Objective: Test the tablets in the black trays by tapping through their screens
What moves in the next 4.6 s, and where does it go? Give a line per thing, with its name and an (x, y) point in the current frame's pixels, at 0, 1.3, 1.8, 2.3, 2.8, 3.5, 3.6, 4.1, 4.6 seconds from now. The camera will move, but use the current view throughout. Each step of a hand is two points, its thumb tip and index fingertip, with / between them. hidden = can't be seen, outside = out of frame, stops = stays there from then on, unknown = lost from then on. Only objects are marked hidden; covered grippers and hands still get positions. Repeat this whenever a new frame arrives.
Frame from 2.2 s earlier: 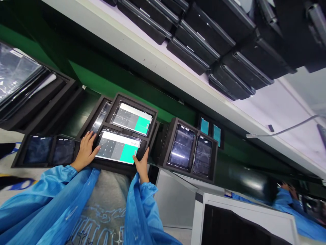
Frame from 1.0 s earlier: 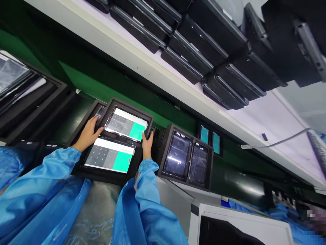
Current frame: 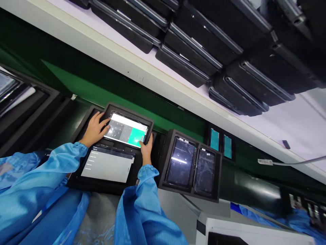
left hand: (108, 127)/(110, 120) (102, 130)/(101, 119) (101, 129)/(104, 122) (106, 129)/(109, 123) (105, 129)/(110, 123) (107, 132)/(111, 125) (107, 131)/(111, 125) (106, 131)/(111, 125) (111, 123)/(115, 117)
right hand: (140, 139)/(151, 132) (143, 136)/(153, 132) (101, 168)/(100, 158) (117, 152)/(122, 143) (119, 153)/(121, 146) (102, 164)/(101, 155) (100, 165)/(99, 156) (96, 166)/(96, 156) (96, 167)/(95, 159)

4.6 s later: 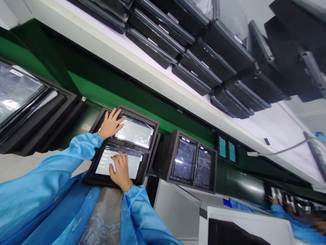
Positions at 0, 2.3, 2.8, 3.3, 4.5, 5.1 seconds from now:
black foam tray holding two lit tablets: (126, 146) hidden (157, 112) stops
left hand: (123, 125)/(126, 119) (115, 102)/(113, 104) (123, 124)/(124, 122) (131, 129)/(129, 126) (97, 154)/(94, 144) (96, 152)/(90, 149)

